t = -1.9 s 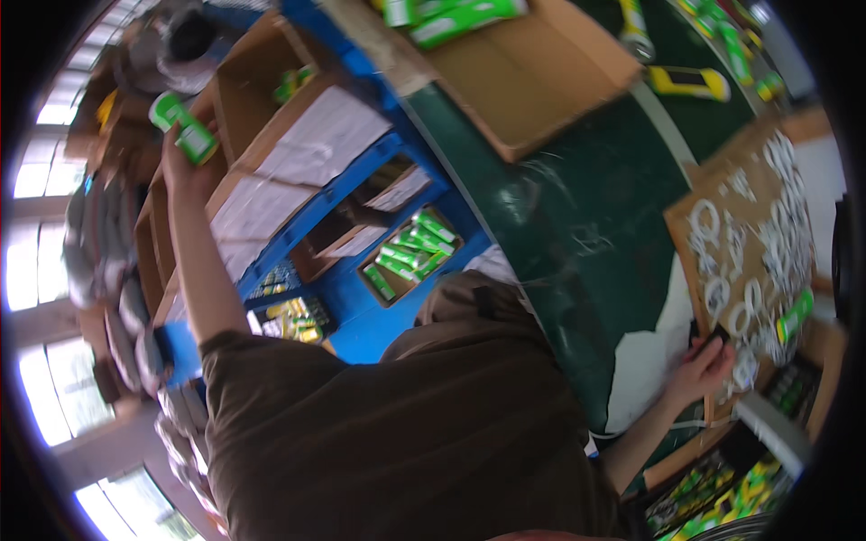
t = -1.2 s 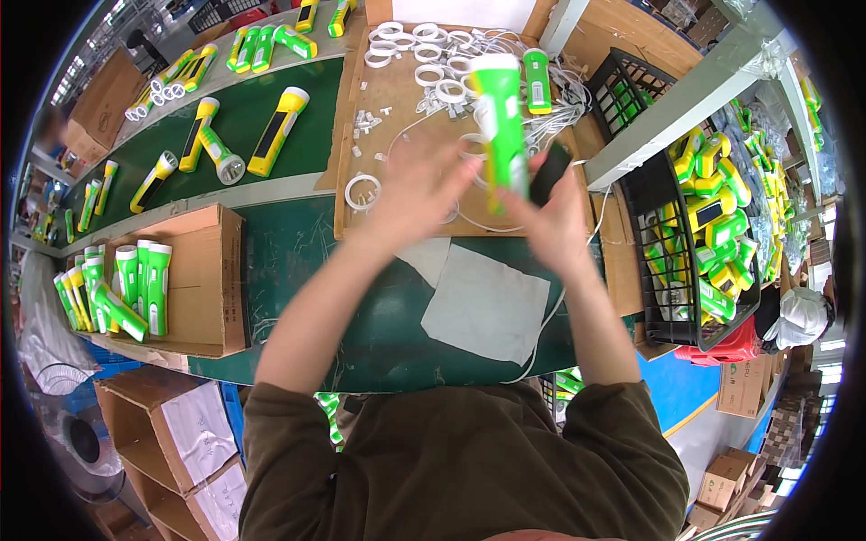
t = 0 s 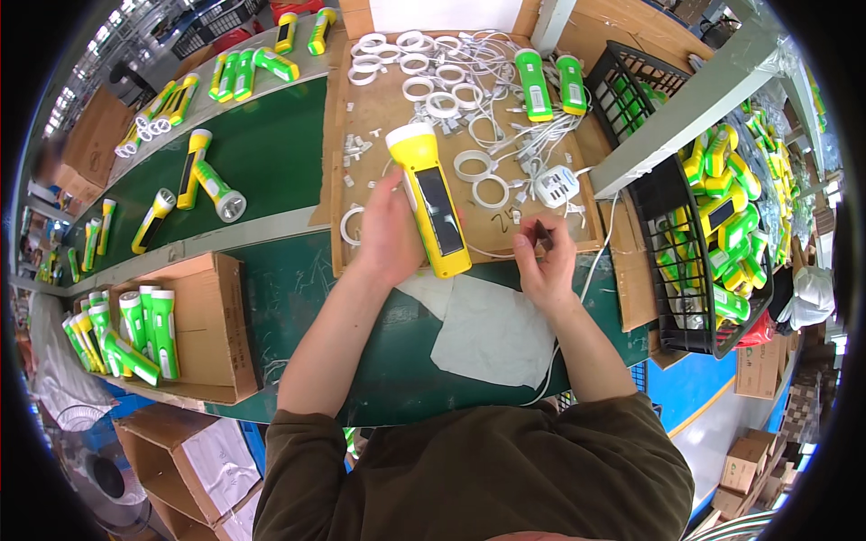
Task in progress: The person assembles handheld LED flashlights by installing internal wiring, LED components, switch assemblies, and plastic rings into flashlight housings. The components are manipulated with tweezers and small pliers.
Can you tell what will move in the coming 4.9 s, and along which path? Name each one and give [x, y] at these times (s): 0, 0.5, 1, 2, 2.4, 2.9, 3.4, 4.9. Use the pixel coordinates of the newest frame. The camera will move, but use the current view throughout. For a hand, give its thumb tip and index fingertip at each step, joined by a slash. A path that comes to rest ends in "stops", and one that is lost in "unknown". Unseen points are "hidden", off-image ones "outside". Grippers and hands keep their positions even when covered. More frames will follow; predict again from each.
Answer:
green and yellow flashlight: [430, 200] [435, 218] [453, 224] [410, 214] [445, 225] [459, 263] [460, 258] [468, 229]
small flat black card tool: [543, 238] [540, 245] [497, 267] [493, 254] [533, 257] [526, 263] stops
white charging cable: [494, 254] [494, 254] [494, 254] [494, 254] [501, 243] [483, 249] [493, 251] [567, 243]
left hand: [403, 162]/[443, 174] [419, 175]/[458, 191] [452, 193]/[453, 186] [400, 168]/[427, 175] [439, 180]/[460, 182] [443, 190]/[482, 232] [478, 217]/[474, 212] [427, 180]/[440, 132]
right hand: [518, 235]/[527, 225] [526, 245]/[530, 229] [486, 270]/[492, 257] [471, 254]/[496, 242] [497, 244]/[500, 234] [488, 252]/[496, 259] [496, 255]/[508, 256] [486, 299]/[490, 257]

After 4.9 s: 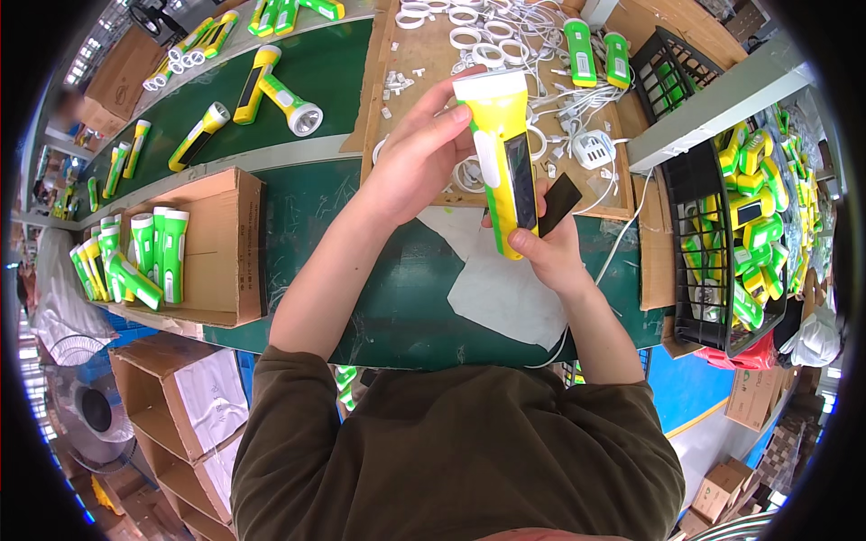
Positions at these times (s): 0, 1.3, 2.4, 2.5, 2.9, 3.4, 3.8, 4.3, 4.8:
green and yellow flashlight: [503, 162] [347, 402] hidden hidden hidden hidden hidden hidden hidden
small flat black card tool: [556, 204] [433, 363] [343, 395] [323, 377] [327, 374] [334, 377] [330, 377] [333, 374] [310, 396]
left hand: [469, 105]/[482, 71] [344, 405]/[341, 411] [368, 414]/[370, 414] [365, 407]/[366, 409] [373, 393]/[362, 393] [370, 390]/[352, 384] [370, 385]/[357, 386] [371, 385]/[359, 383] [320, 360]/[312, 358]
right hand: [513, 240]/[520, 203] [410, 357]/[413, 346] [327, 375]/[319, 371] [316, 368]/[308, 365] [329, 348]/[314, 358] [338, 338]/[320, 350] [334, 338]/[317, 353] [343, 336]/[318, 349] [308, 372]/[304, 366]

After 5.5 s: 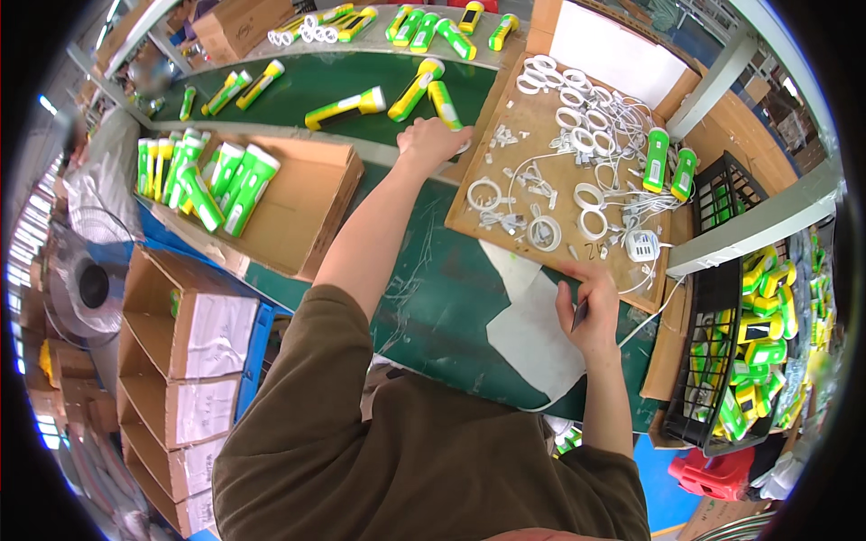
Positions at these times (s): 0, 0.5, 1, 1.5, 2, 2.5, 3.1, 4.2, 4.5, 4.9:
green and yellow flashlight: [444, 107] [467, 116] [555, 192] [584, 207] [563, 206] [567, 202] [568, 211] [587, 210] [600, 333] [571, 479]
small flat black card tool: [579, 314] [573, 325] [583, 299] [589, 262] [540, 298] [595, 251] [617, 268] [614, 265] [641, 387] hidden
white charging cable: [631, 288] [631, 288] [631, 288] [631, 288] [631, 288] [631, 288] [604, 241] hidden hidden [600, 284]
left hand: [469, 133]/[433, 126] [447, 75]/[482, 77] [562, 154]/[576, 169] [599, 180]/[590, 159] [577, 163]/[574, 163] [583, 173]/[586, 173] [564, 159]/[585, 201] [577, 170]/[608, 197] [540, 125]/[544, 135] [454, 120]/[432, 99]
right hand: [562, 284]/[582, 294] [558, 295]/[579, 302] [566, 292]/[592, 292] [589, 265]/[595, 257] [545, 304]/[548, 287] [575, 249]/[596, 252] [604, 253]/[611, 247] [579, 256]/[611, 247] [592, 411]/[624, 390] [566, 485]/[561, 480]

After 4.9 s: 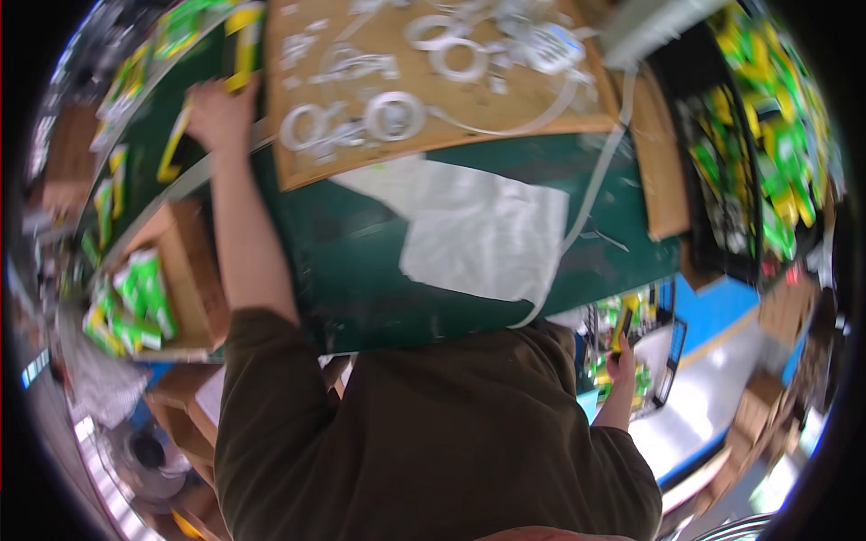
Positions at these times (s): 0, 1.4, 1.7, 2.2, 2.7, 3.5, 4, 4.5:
green and yellow flashlight: [244, 45] outside [555, 53] [608, 331] hidden hidden hidden hidden
green and yellow flashlight: [177, 139] [177, 139] [177, 139] [192, 115] [332, 55] [491, 137] [409, 151] [351, 133]
small flat black card tool: hidden [621, 95] [633, 146] hidden hidden hidden [676, 334] [533, 106]
left hand: [245, 78]/[213, 80] [417, 92]/[452, 30] [333, 82]/[315, 46] [212, 102]/[187, 102] [297, 27]/[347, 24] [453, 69]/[499, 74] [474, 72]/[497, 68] [341, 14]/[430, 38]
right hand: [623, 332]/[616, 327] [506, 91]/[574, 94] [542, 163]/[608, 147] [619, 345]/[607, 332] [634, 295]/[628, 290] [636, 286]/[632, 283] [677, 297]/[679, 316] [477, 129]/[490, 83]

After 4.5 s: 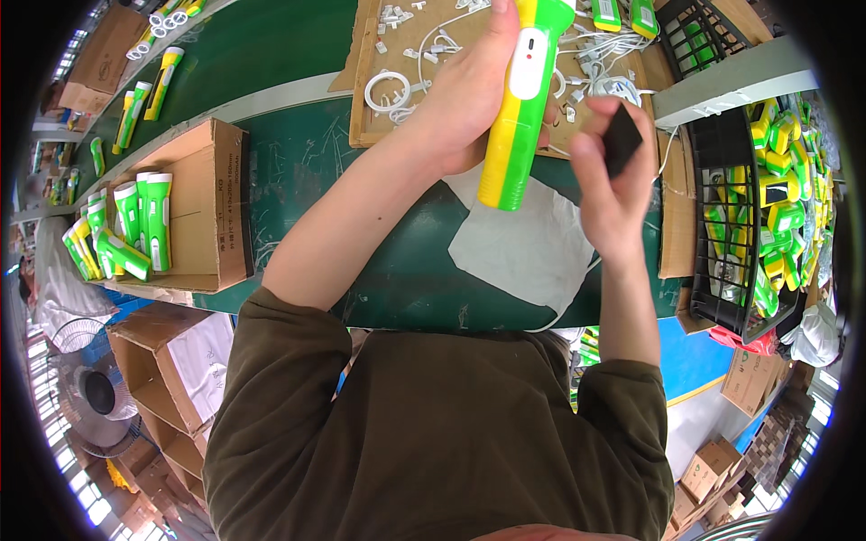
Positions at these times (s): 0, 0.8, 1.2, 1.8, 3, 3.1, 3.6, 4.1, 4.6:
green and yellow flashlight: [521, 101] [507, 50] [509, 68] [531, 72] [487, 45] [467, 48] [571, 101] [573, 106] [576, 92]
small flat black card tool: [620, 139] [600, 128] [586, 134] [531, 138] [615, 151] [623, 152] [608, 156] [615, 185] [556, 175]
white charging cable: [580, 133] [580, 133] [580, 133] [580, 133] hidden hidden [563, 130] [564, 130] [604, 148]
left hand: [504, 7]/[553, 57] [489, 29]/[531, 50] [501, 42]/[521, 67] [542, 74]/[514, 34] [513, 33]/[515, 32] [466, 16]/[519, 44] [547, 74]/[542, 84] [502, 37]/[529, 80] outside/[559, 38]
right hand: [571, 142]/[592, 111] [587, 130]/[588, 116] [580, 126]/[567, 124] [527, 149]/[538, 140] [572, 141]/[577, 132] [582, 125]/[588, 120] [569, 137]/[573, 139] [580, 148]/[592, 142] [492, 195]/[532, 186]

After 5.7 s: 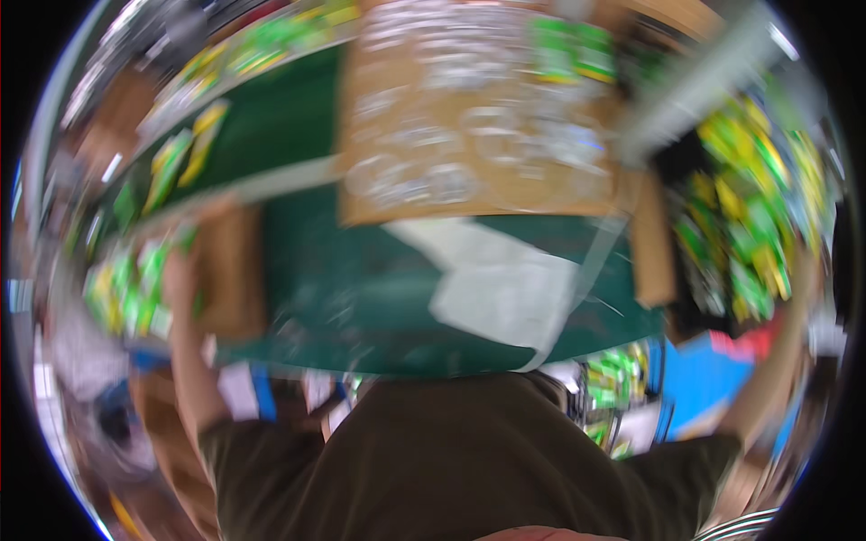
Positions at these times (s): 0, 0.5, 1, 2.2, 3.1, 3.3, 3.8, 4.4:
green and yellow flashlight: hidden [241, 228] [425, 161] [458, 183] [450, 182] [454, 183] [447, 173] [465, 200]
small flat black card tool: hidden hidden [538, 186] [492, 217] [491, 273] [531, 188] [536, 197] [528, 198]
white charging cable: [554, 199] [554, 199] [554, 199] [554, 199] [554, 199] [554, 199] [514, 176] [486, 190]
left hand: [189, 270]/[173, 260] [220, 173]/[258, 153] [423, 115]/[451, 128] [467, 141]/[485, 138] [441, 126]/[456, 126] [462, 129]/[466, 123] [456, 140]/[454, 125] [437, 125]/[497, 157]
right hand: [750, 161]/[763, 144] [695, 304]/[708, 283] [512, 192]/[519, 171] [489, 222]/[488, 209] [477, 246]/[491, 233] [481, 203]/[513, 198] [514, 190]/[525, 183] [498, 200]/[508, 193]

